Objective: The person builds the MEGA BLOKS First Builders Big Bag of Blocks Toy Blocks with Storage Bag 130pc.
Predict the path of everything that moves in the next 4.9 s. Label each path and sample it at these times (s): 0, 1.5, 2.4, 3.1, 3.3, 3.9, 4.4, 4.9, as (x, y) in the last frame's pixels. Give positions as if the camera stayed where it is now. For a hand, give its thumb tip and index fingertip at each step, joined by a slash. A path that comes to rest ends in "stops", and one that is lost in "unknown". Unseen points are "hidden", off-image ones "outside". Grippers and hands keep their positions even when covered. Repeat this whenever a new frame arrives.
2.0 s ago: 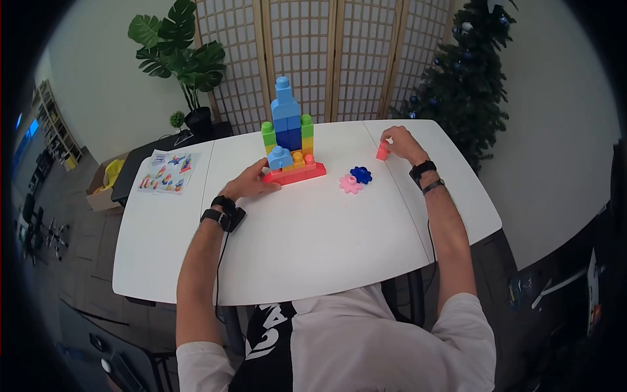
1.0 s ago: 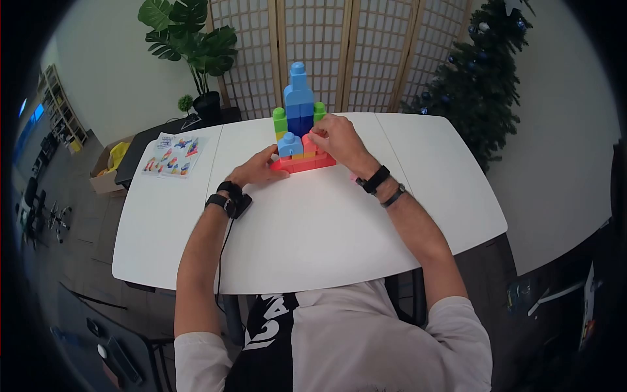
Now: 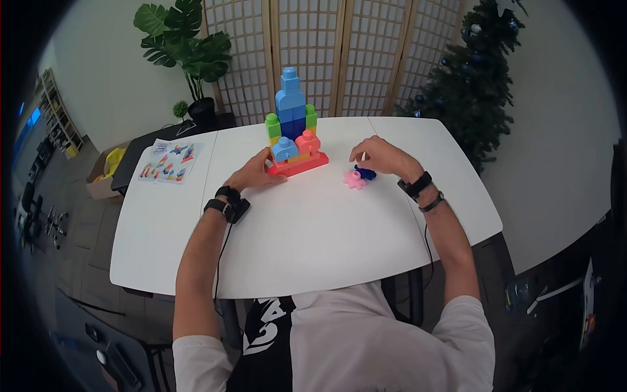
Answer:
dark blue gear piece: (365, 173) (310, 159) (309, 160) (311, 160) (311, 160) (308, 160) (303, 160) (302, 160)
light pink gear piece: (355, 179) (355, 179) (355, 179) (355, 179) (355, 179) (355, 179) (340, 163) (323, 148)
left hand: (284, 178)/(278, 153) (298, 172)/(293, 143) (300, 175)/(295, 152) (302, 175)/(298, 152) (302, 175)/(298, 152) (301, 175)/(295, 152) stops
right hand: (360, 159)/(353, 156) (316, 166)/(321, 157) (315, 168)/(320, 158) (318, 167)/(322, 158) (317, 167)/(321, 157) (340, 155)/(346, 159) (347, 166)/(345, 161) (327, 151)/(329, 145)

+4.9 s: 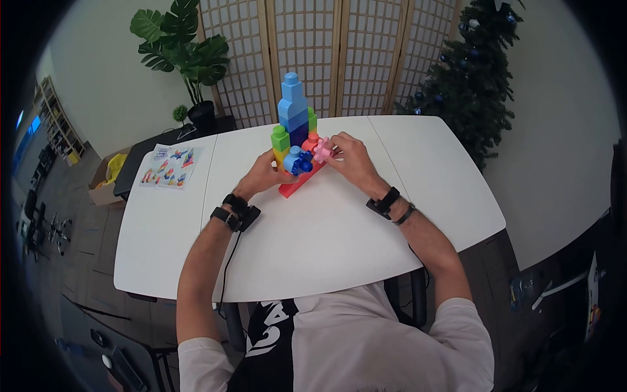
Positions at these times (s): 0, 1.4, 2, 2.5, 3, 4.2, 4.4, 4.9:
dark blue gear piece: (302, 163) (295, 163) (289, 164) (293, 159) stops
light pink gear piece: (322, 150) (320, 153) (316, 162) (319, 156) stops
left hand: (296, 177)/(294, 152) (289, 180)/(290, 151) (287, 182)/(292, 152) (292, 182)/(292, 156) (293, 179)/(289, 158) (291, 180)/(287, 162) (275, 184)/(272, 167) (178, 222)/(177, 210)
right hand: (326, 152)/(328, 147) (342, 133)/(344, 153) (323, 181)/(317, 157) (324, 178)/(321, 160) (323, 175)/(322, 157) (325, 176)/(322, 158) (339, 175)/(337, 159) (412, 183)/(411, 167)

